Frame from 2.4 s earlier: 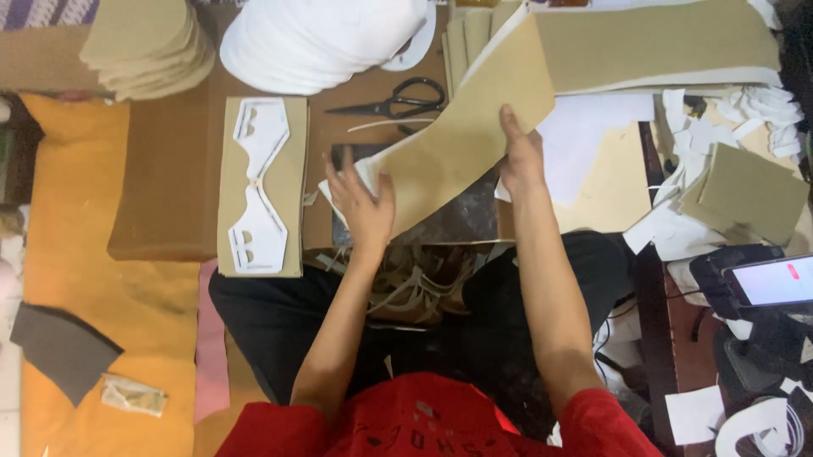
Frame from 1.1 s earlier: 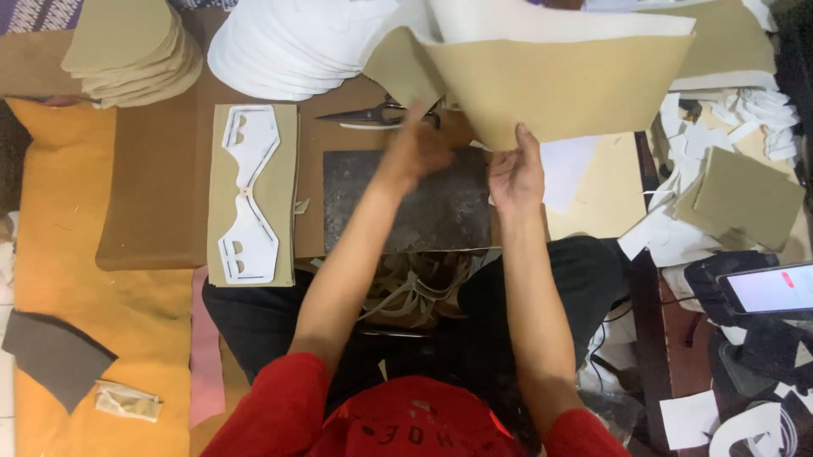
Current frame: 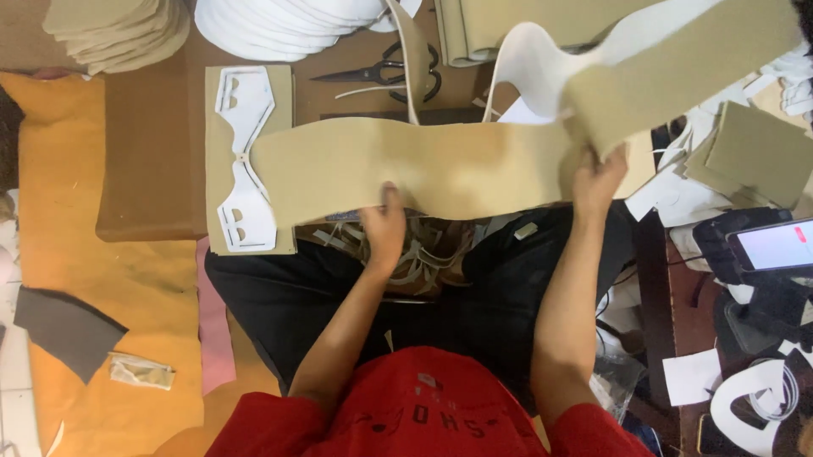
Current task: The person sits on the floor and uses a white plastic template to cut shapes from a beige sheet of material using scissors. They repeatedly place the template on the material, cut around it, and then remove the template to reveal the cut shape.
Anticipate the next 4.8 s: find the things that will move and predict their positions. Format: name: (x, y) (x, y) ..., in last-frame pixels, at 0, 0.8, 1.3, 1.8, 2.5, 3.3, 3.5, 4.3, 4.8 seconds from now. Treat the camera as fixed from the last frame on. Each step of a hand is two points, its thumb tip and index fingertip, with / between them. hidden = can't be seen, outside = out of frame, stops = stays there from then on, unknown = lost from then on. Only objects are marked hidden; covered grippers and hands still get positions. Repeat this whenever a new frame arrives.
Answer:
long beige material strip: (521, 165) (553, 173) (550, 165) (520, 178) (520, 178) hidden hidden hidden (565, 140)
long beige material strip: (531, 70) (531, 70) (531, 70) (574, 95) (517, 106) (529, 166) (529, 168) (532, 148) (491, 105)
left hand: (386, 187)/(388, 190) (388, 226)/(385, 224) (373, 185)/(313, 169) (456, 78)/(418, 96) (418, 150)/(413, 144) (322, 174)/(304, 166) (317, 179)/(302, 164) (285, 153)/(252, 148) (267, 175)/(231, 160)
right hand: (591, 148)/(607, 131) (661, 184)/(687, 166) (624, 155)/(705, 156) (570, 113)/(582, 109) (542, 111)/(548, 93) (570, 177)/(600, 176) (561, 185)/(591, 178) (544, 172)/(553, 169) (613, 134)/(630, 140)

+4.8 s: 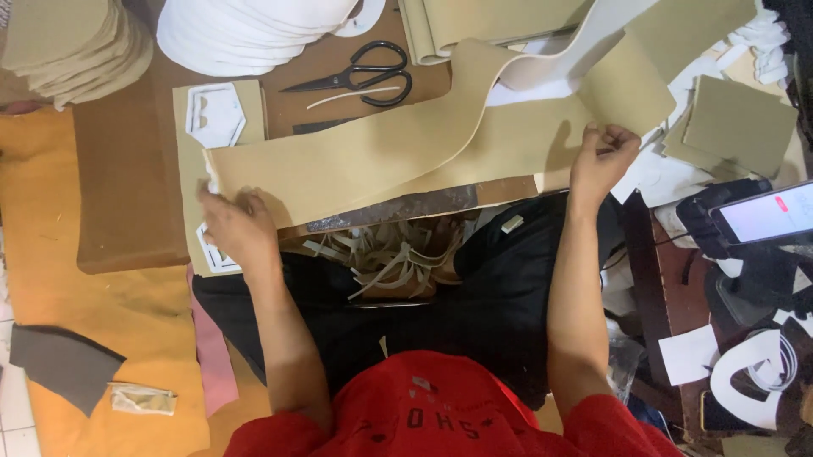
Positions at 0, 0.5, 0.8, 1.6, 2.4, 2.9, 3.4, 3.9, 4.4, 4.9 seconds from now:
long beige material strip: (540, 137) (560, 141) (572, 155) hidden hidden hidden hidden hidden hidden hidden
long beige material strip: (464, 108) (472, 81) (517, 119) (593, 121) (621, 109) (572, 126) (561, 133) (536, 134) (477, 130) (487, 127)
left hand: (249, 196)/(210, 184) (520, 134)/(493, 73) (584, 104)/(564, 90) outside (640, 139)/(680, 105) (593, 114)/(572, 75) (541, 110)/(526, 100) (427, 157)/(430, 130) (284, 184)/(250, 185) (256, 171)/(216, 172)
right hand: (593, 124)/(610, 128) (670, 101)/(652, 106) (593, 131)/(626, 133) (710, 103)/(738, 103) (777, 74)/(810, 60) (759, 120)/(761, 126) outside (646, 71)/(679, 54) (361, 161)/(368, 117) (399, 165)/(404, 139)

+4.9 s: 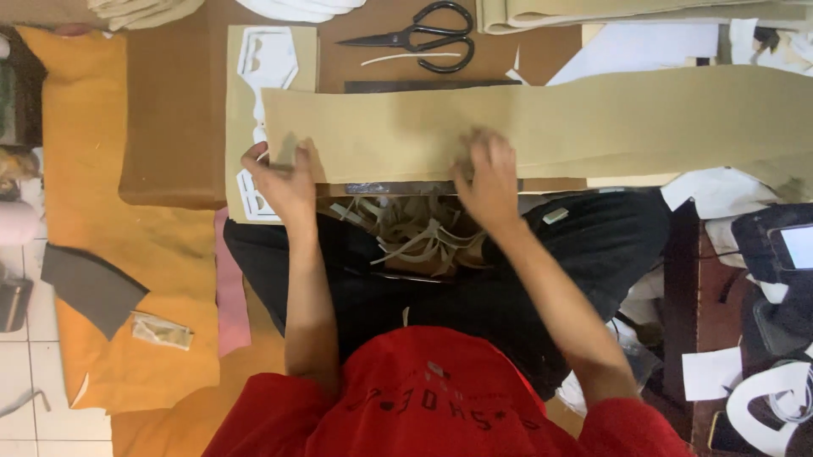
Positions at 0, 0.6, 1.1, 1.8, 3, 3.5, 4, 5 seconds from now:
long beige material strip: (546, 129) (560, 127) (550, 133) (566, 135) (584, 135) (576, 136) stops
white plastic template: (259, 121) (259, 121) (259, 121) (259, 121) (259, 121) (259, 121) (259, 121) (292, 113)
left hand: (301, 145)/(261, 142) (308, 133)/(302, 151) (329, 133)/(319, 142) (306, 134)/(309, 140) (349, 147)/(338, 141) (352, 149)/(346, 153) (349, 157)/(328, 134) (291, 113)/(282, 109)
right hand: (450, 160)/(460, 133) (571, 142)/(583, 158) (566, 159)/(567, 172) (574, 158)/(587, 169) (637, 134)/(654, 129) (609, 144)/(630, 136) (613, 143)/(633, 150) (522, 175)/(508, 176)

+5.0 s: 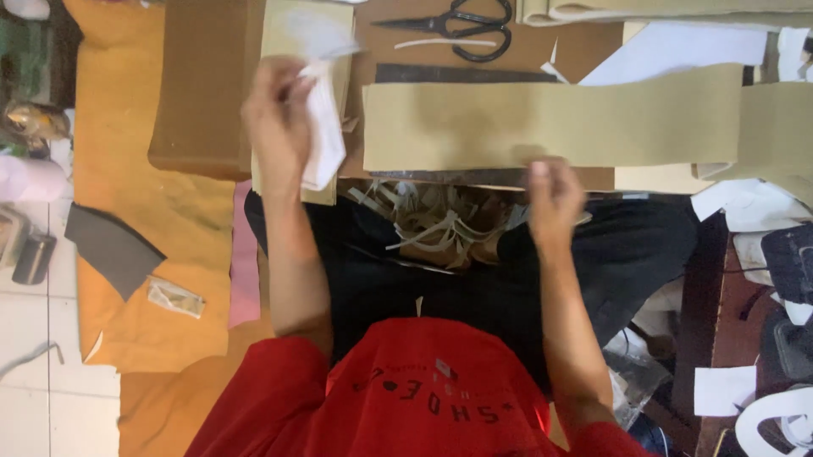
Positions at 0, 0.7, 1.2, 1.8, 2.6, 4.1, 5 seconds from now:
white plastic template: (315, 83) (445, 144) (475, 124) (465, 128) (459, 126) (433, 117) (433, 117)
black scissors: (438, 24) (438, 24) (438, 24) (438, 24) (438, 24) (564, 168) (539, 182)
left hand: (314, 83)/(305, 78) (428, 138)/(433, 138) (371, 139)/(354, 132) (367, 142)/(367, 139) (365, 139)/(362, 141) (517, 173)/(519, 126) (519, 161)/(523, 125)
right hand: (545, 166)/(530, 167) (524, 114)/(532, 103) (535, 111)/(559, 107) (527, 118)/(545, 126) (560, 139)/(565, 130) (555, 203)/(553, 216) (534, 202)/(519, 235)

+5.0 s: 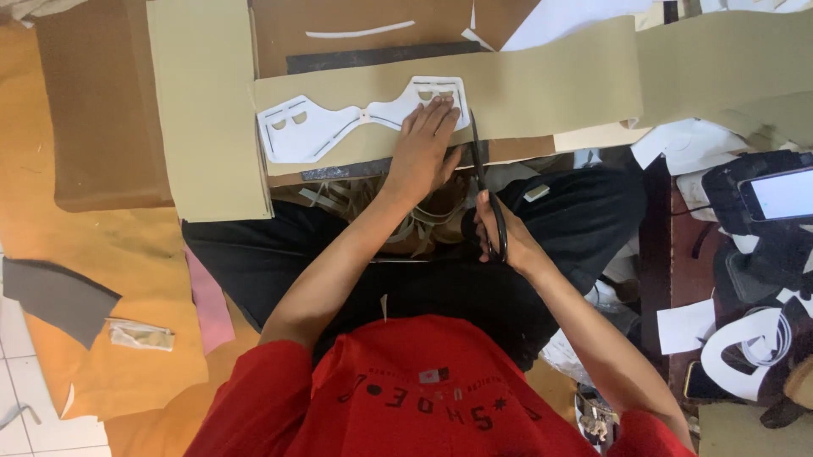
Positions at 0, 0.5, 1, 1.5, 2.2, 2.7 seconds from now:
black scissors: (480, 171) (480, 172) (475, 147) (476, 131) (473, 106) (462, 92)
left hand: (462, 147)/(459, 109) (463, 145)/(460, 108) (459, 136)/(462, 111) (460, 136)/(464, 111) (457, 135)/(462, 109) (437, 128)/(443, 112)
right hand: (481, 189)/(474, 223) (483, 189)/(475, 228) (479, 164)/(468, 211) (480, 141)/(468, 199) (478, 105)/(463, 167) (464, 133)/(490, 129)

